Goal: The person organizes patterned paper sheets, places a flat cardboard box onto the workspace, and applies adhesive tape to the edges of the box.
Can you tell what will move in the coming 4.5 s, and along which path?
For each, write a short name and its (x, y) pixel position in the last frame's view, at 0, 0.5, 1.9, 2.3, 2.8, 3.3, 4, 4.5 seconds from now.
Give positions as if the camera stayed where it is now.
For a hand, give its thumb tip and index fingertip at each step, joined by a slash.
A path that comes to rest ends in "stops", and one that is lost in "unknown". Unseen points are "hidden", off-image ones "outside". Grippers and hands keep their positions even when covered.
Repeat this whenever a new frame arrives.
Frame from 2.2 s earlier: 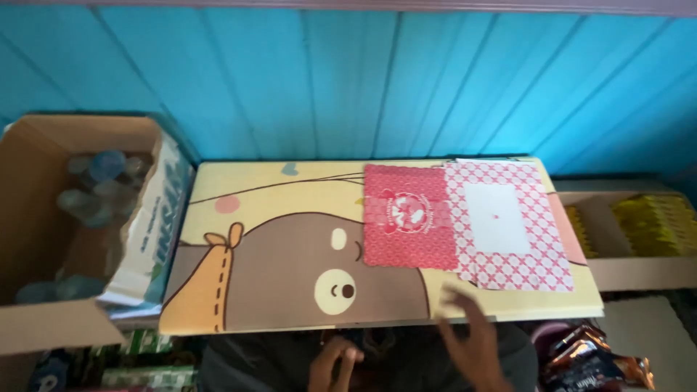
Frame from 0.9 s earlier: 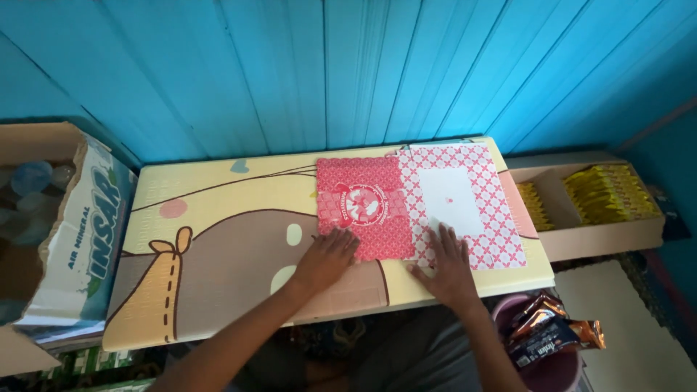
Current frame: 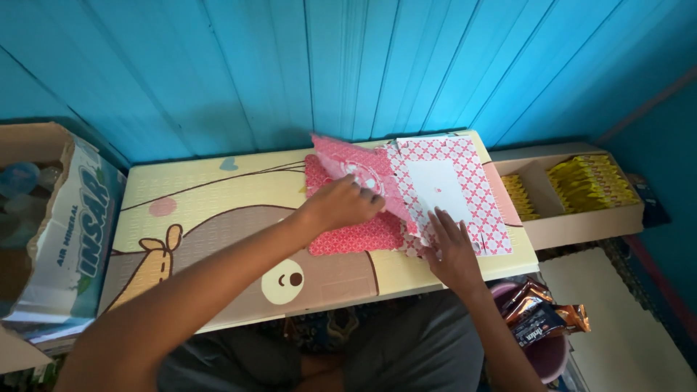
flat pink patterned cardboard box blank with plain brown back: (408, 198) (430, 200) (305, 253) (302, 256) (306, 258) (308, 262) (300, 230) (274, 171)
left hand: (366, 196)/(368, 199) (418, 181)/(418, 183) (238, 338)/(223, 323) (189, 302)/(184, 284) (223, 265)/(179, 246) (219, 251)/(188, 247) (183, 218)/(165, 210) (80, 239)/(65, 233)
right hand: (428, 247)/(429, 214) (434, 239)/(438, 210) (329, 322)/(315, 285) (381, 258)/(395, 224) (379, 218)/(403, 200) (383, 197)/(401, 190) (414, 156)/(417, 148) (461, 138)/(472, 140)

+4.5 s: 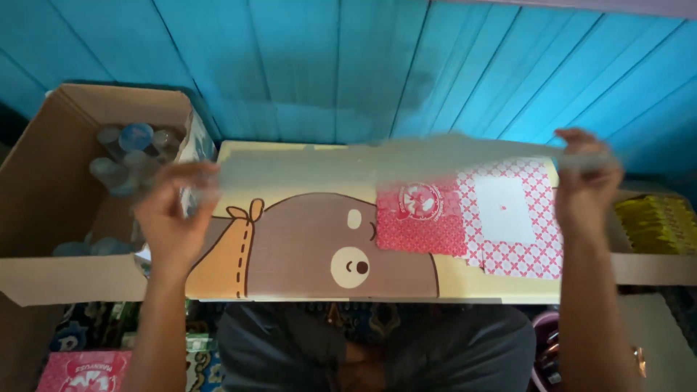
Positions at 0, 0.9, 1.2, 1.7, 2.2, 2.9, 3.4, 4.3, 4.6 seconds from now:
flat pink patterned cardboard box blank with plain brown back: (387, 162) (339, 228) (344, 229) (340, 225) (344, 226) (341, 222) (331, 216) (333, 212) (333, 211)
left hand: (218, 195)/(212, 187) (336, 267)/(312, 236) (342, 258)/(312, 230) outside/(465, 365) unknown
right hand: (558, 158)/(569, 162) (399, 264)/(404, 235) (382, 273)/(398, 240) (380, 271)/(396, 238) (381, 269)/(398, 237) (375, 270)/(396, 236) (387, 270)/(402, 234) (429, 276)/(426, 252) (427, 274)/(422, 249)

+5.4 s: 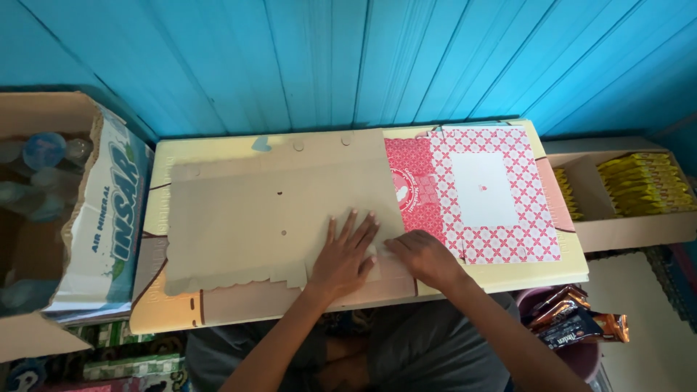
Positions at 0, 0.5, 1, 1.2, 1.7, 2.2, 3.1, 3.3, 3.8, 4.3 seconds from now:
right hand: (397, 250)/(388, 244) (415, 260)/(398, 242) (405, 242)/(403, 228) (405, 252)/(404, 239) (400, 242)/(405, 236) (412, 256)/(402, 247) (412, 253)/(402, 244) (403, 241)/(403, 234) (411, 260)/(400, 249) (404, 252)/(400, 248)

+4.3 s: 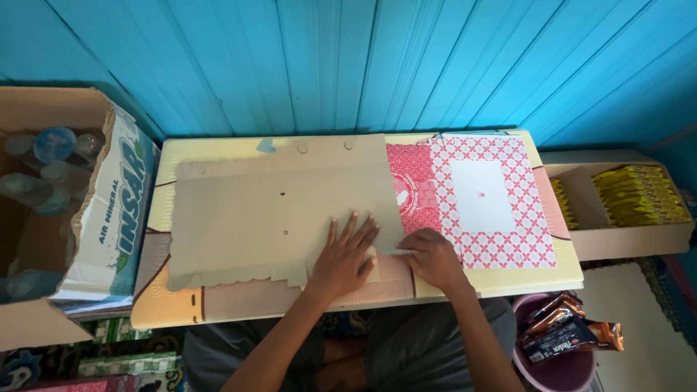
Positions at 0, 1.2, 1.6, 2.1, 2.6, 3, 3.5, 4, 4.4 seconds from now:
flat pink patterned cardboard box blank with plain brown back: (290, 215) (289, 215) (286, 229) (286, 237) stops
left hand: (374, 261)/(378, 228) (373, 262)/(378, 229) (371, 290)/(378, 257) (375, 291)/(371, 285) (372, 286)/(373, 254) (368, 281)/(371, 248) stops
right hand: (404, 252)/(400, 249) (402, 243)/(400, 241) (403, 278)/(397, 275) (401, 291)/(400, 286) (399, 287)/(406, 287) (397, 287)/(404, 288) (397, 303)/(408, 281) (365, 355)/(375, 342) (395, 383)/(412, 383)

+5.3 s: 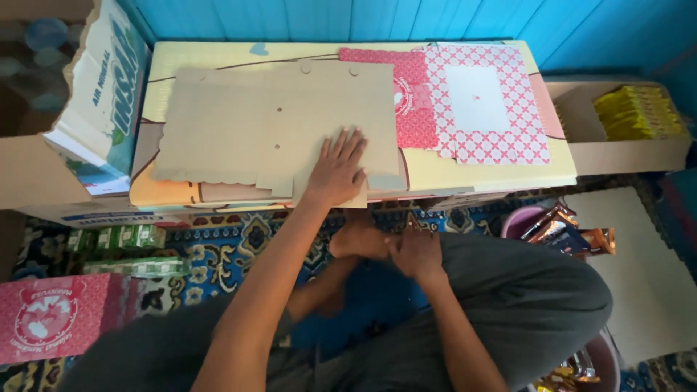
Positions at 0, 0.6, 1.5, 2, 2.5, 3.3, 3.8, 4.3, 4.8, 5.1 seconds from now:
left hand: (363, 169)/(364, 142) (356, 177)/(362, 146) (358, 188)/(364, 139) (373, 183)/(376, 127) (374, 185)/(379, 130) stops
right hand: (388, 240)/(411, 233) (362, 300)/(368, 297) (402, 189)/(418, 176) (414, 185)/(393, 166) (415, 186)/(396, 172) (405, 178)/(395, 167) (404, 181)/(396, 169) (401, 185)/(396, 174) (404, 188)/(395, 175) (395, 173)/(395, 164)

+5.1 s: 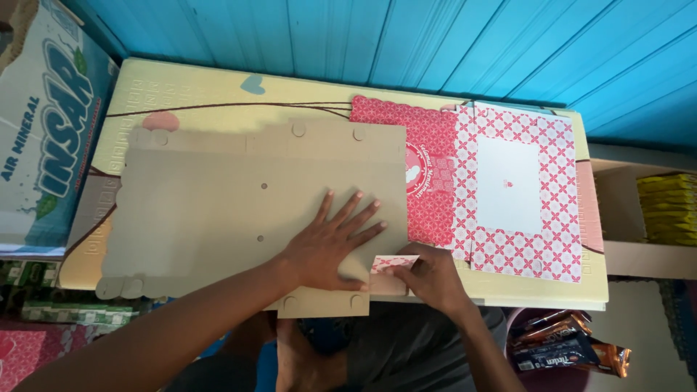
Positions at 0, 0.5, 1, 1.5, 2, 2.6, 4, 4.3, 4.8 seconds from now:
flat pink patterned cardboard box blank with plain brown back: (264, 213) (277, 194) stops
left hand: (363, 290)/(386, 225) (373, 273)/(396, 207) (380, 278)/(400, 214) (381, 279)/(399, 214) (380, 284)/(398, 216) (382, 280)/(399, 215) (384, 251)/(369, 248) stops
right hand: (394, 273)/(395, 262) (406, 270)/(405, 261) (410, 260)/(403, 253) (412, 268)/(404, 256) (408, 262)/(404, 252) (410, 261)/(408, 244) (416, 254)/(424, 246) stops

